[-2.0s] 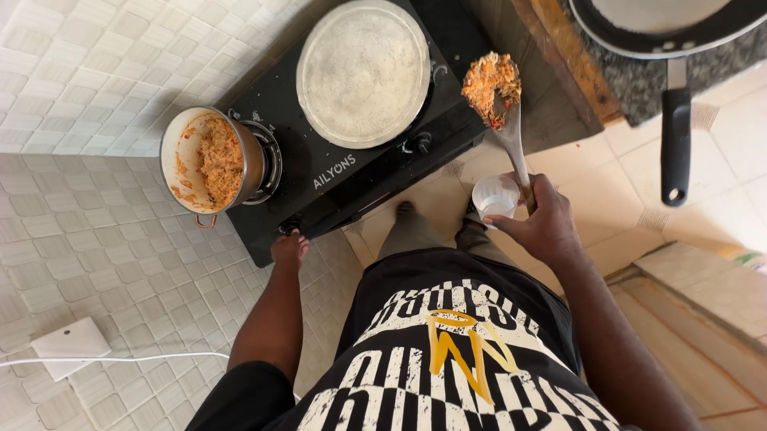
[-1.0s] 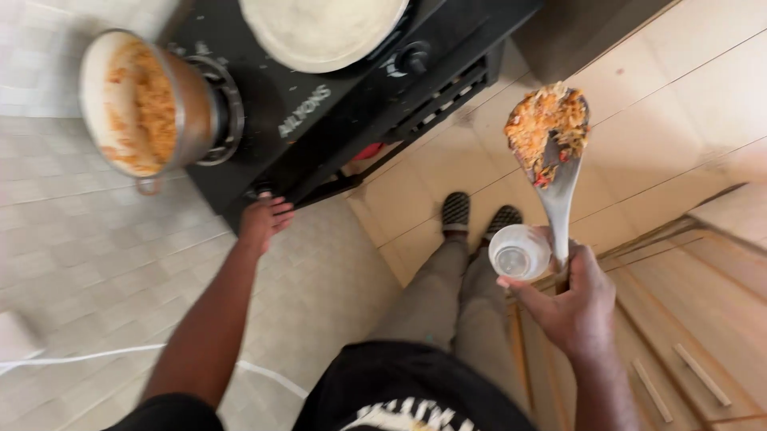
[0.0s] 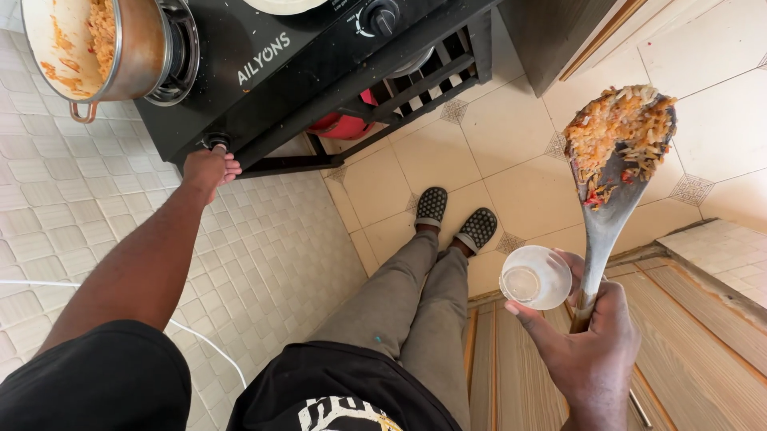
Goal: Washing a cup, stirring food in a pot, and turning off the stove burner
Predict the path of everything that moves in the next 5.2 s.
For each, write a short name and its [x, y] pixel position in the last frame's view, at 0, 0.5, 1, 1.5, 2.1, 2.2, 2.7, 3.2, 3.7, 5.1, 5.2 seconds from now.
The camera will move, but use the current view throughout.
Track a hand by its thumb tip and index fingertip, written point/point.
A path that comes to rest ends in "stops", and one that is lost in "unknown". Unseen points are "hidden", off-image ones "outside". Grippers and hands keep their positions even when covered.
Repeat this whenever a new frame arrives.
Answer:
clear plastic cup: [535, 278] [521, 274] stops
large serving spoon: [604, 218] [583, 218] [577, 219] [576, 220] [574, 220] [570, 220] [571, 219] [572, 219] [565, 220] stops
right hand: [512, 305]/[565, 278] [501, 301]/[551, 279] [498, 302]/[545, 283] [497, 304]/[546, 290] [499, 302]/[543, 271] [497, 303]/[539, 269] [498, 300]/[541, 275] [500, 302]/[540, 268] stops

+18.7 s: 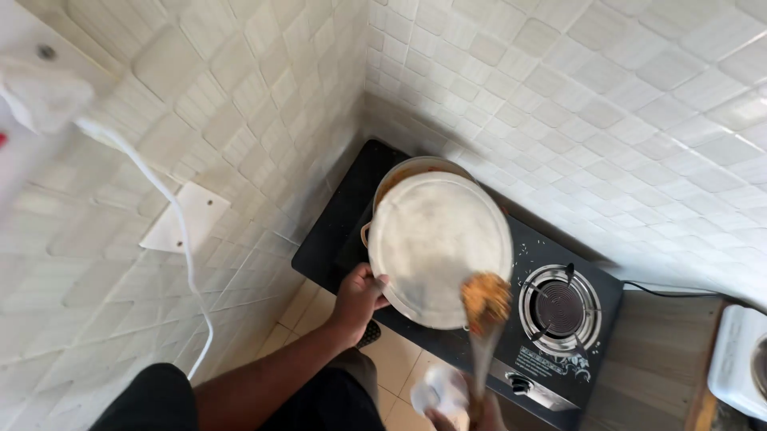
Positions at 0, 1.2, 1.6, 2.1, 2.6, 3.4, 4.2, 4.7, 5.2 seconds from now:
clear plastic cup: [439, 391] [398, 304] [504, 430] outside outside outside outside outside outside
large serving spoon: [483, 345] [447, 234] [487, 304] hidden hidden hidden hidden hidden hidden
round metal pot lid: [440, 249] [422, 233] [422, 233] hidden hidden hidden hidden hidden hidden
left hand: [384, 277]/[384, 279] [392, 331]/[402, 280] outside/[523, 408] outside outside outside outside outside outside
right hand: [423, 415]/[460, 381] [438, 269]/[444, 271] outside/[503, 430] outside outside outside outside outside outside

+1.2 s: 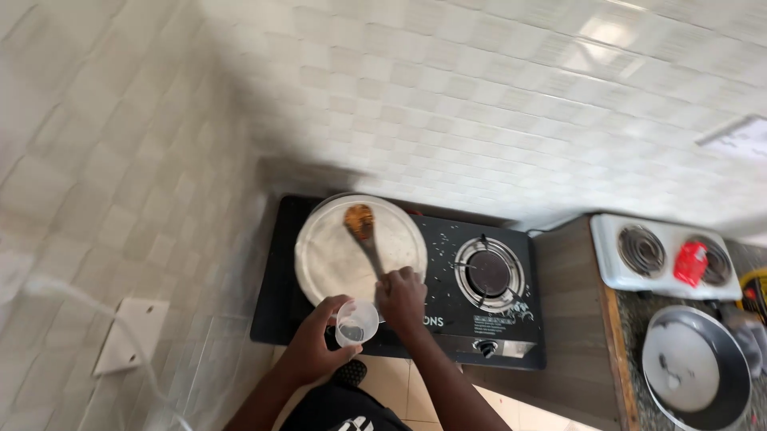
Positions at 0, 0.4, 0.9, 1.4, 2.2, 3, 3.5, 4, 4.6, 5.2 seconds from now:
clear plastic cup: [356, 323] [467, 380] outside outside outside outside outside outside outside outside
large serving spoon: [372, 253] [416, 291] hidden hidden hidden hidden hidden hidden hidden hidden
left hand: [360, 348]/[352, 303] [456, 402]/[472, 356] outside outside outside outside outside outside outside outside
right hand: [380, 284]/[387, 283] [472, 389]/[477, 386] outside outside outside outside outside outside outside outside

